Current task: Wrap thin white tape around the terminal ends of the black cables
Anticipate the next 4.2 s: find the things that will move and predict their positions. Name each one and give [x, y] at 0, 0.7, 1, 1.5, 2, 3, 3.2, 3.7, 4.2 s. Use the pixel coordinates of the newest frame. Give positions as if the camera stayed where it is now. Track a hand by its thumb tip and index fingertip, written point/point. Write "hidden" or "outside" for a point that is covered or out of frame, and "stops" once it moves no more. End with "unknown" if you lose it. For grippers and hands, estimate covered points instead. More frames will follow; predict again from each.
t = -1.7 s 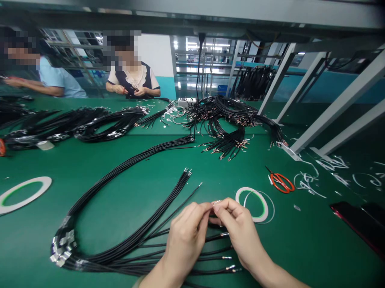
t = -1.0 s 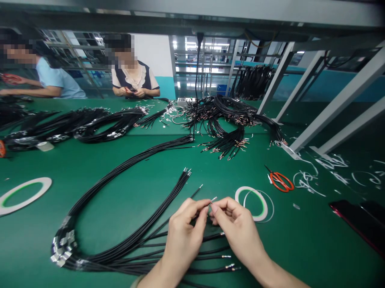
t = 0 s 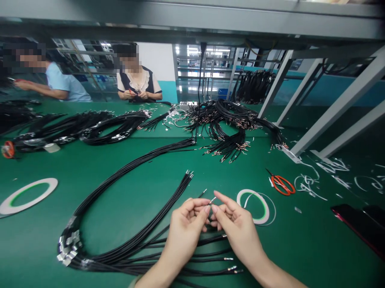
left hand: [213, 207]/[212, 204] [208, 213]/[212, 207] [209, 215]/[213, 208] [210, 215]/[217, 206] [215, 211]/[214, 208] [211, 207]/[209, 206] [212, 207]/[209, 207] [213, 205]/[211, 210] [211, 205]/[212, 214]
right hand: [214, 205]/[211, 198] [213, 213]/[214, 218] [215, 212]/[217, 215] [215, 210]/[218, 216] [215, 209]/[216, 216] [213, 208]/[213, 213] [214, 208]/[214, 213] [214, 207]/[213, 213] [212, 206]/[210, 211]

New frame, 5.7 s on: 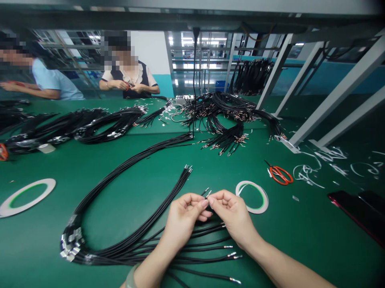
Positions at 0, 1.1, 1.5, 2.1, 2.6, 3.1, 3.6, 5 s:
black cable with metal terminal: [206, 198] [205, 198] [205, 199] [214, 225] [214, 225] [214, 225] hidden hidden
black cable with metal terminal: [203, 194] [203, 194] [202, 194] [200, 196] [205, 201] [205, 200] [205, 198] [192, 205]
thin white tape strip: [209, 199] [213, 199] [216, 185] [227, 182] [223, 181] [224, 180] [216, 184] [233, 198]
left hand: [211, 201]/[206, 204] [208, 199]/[209, 207] [208, 199]/[209, 209] [204, 201]/[204, 199] [202, 200]/[201, 209] [205, 200]/[201, 215] [207, 203]/[203, 205] [211, 205]/[205, 202]
right hand: [209, 198]/[209, 201] [213, 191]/[213, 195] [209, 196]/[214, 178] [224, 185]/[225, 173] [214, 190]/[221, 172] [214, 192]/[220, 172] [210, 196]/[214, 176] [209, 213]/[201, 187]

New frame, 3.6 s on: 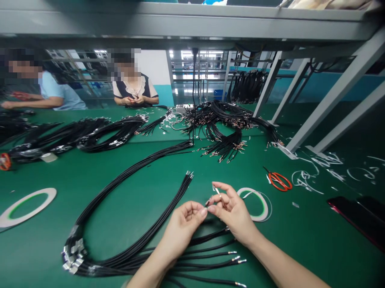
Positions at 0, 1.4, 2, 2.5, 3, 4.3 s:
black cable with metal terminal: [208, 205] [196, 210] [201, 205] [210, 208] [206, 204] [212, 204]
thin white tape strip: [217, 191] [234, 205] [212, 199] [217, 191] [217, 200] [216, 202]
left hand: [209, 210]/[205, 213] [213, 212]/[207, 209] [204, 207]/[199, 194] [208, 211]/[214, 208] [207, 211]/[208, 201] [209, 213]/[216, 205]
right hand: [212, 203]/[215, 183] [211, 221]/[203, 195] [214, 202]/[211, 205] [216, 202]/[216, 193] [221, 204]/[218, 204] [217, 205]/[217, 213]

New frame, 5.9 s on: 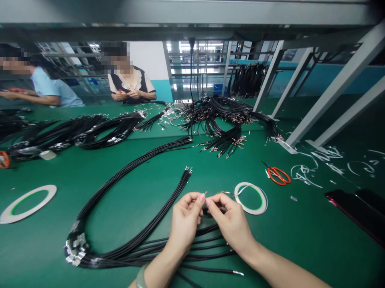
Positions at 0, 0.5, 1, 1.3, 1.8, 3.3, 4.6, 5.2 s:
left hand: [206, 194]/[205, 199] [205, 197]/[203, 196] [203, 197]/[201, 196] [203, 197]/[199, 195] [204, 203]/[207, 197] [206, 206]/[209, 199] [205, 200]/[202, 197] [201, 198]/[202, 200]
right hand: [209, 202]/[206, 208] [210, 199]/[206, 192] [209, 201]/[206, 206] [210, 203]/[206, 206] [213, 201]/[211, 205] [212, 203]/[214, 213] [207, 200]/[211, 210] [206, 202]/[207, 210]

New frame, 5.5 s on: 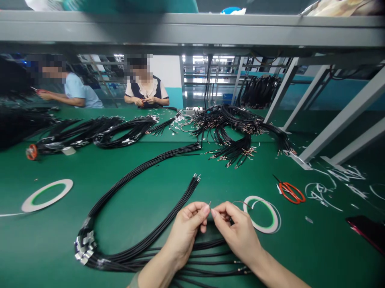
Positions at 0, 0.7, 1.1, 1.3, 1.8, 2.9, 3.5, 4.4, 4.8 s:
thin white tape strip: [237, 202] [225, 217] [224, 216] [224, 216] [224, 214] [233, 201] [234, 200] [225, 210] [225, 212]
left hand: [211, 207]/[210, 210] [214, 210]/[210, 210] [214, 211]/[212, 211] [214, 211]/[213, 213] [213, 211]/[213, 214] [212, 209]/[213, 217] [212, 211]/[212, 223] [213, 211]/[213, 217] [212, 209]/[211, 220]
right hand: [215, 213]/[214, 221] [215, 212]/[214, 219] [215, 213]/[215, 220] [215, 213]/[214, 219] [215, 212]/[213, 219] [215, 211]/[212, 217] [215, 211]/[211, 212] [214, 210]/[211, 215] [213, 209]/[212, 219]

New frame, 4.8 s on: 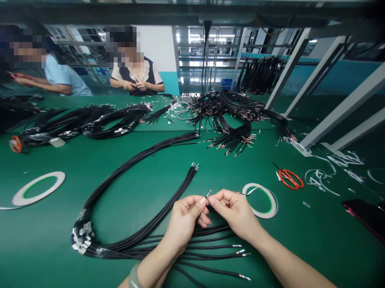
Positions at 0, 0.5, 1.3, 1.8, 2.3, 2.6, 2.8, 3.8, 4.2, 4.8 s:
black cable with metal terminal: [206, 198] [208, 199] [213, 202] [211, 200] [230, 241] [224, 232] hidden hidden hidden hidden
black cable with metal terminal: hidden hidden hidden hidden hidden [186, 179] [186, 182] [208, 196] [208, 198] [199, 200]
thin white tape strip: [223, 201] [223, 199] [224, 189] [218, 188] [236, 174] [228, 179] [221, 185] [222, 180] [217, 188] [209, 194]
left hand: [210, 199]/[209, 209] [210, 203]/[212, 210] [213, 207]/[214, 208] [212, 202]/[211, 205] [226, 239]/[230, 233] [176, 190]/[175, 190] [163, 183]/[163, 185] [204, 200]/[204, 205] [205, 200]/[206, 204] [206, 199]/[203, 192]
right hand: [210, 199]/[210, 208] [212, 200]/[210, 206] [226, 181]/[221, 177] [215, 198]/[216, 178] [233, 177]/[237, 167] [224, 184]/[229, 171] [217, 192]/[222, 177] [216, 189]/[223, 173] [210, 197]/[218, 177] [216, 198]/[211, 183]

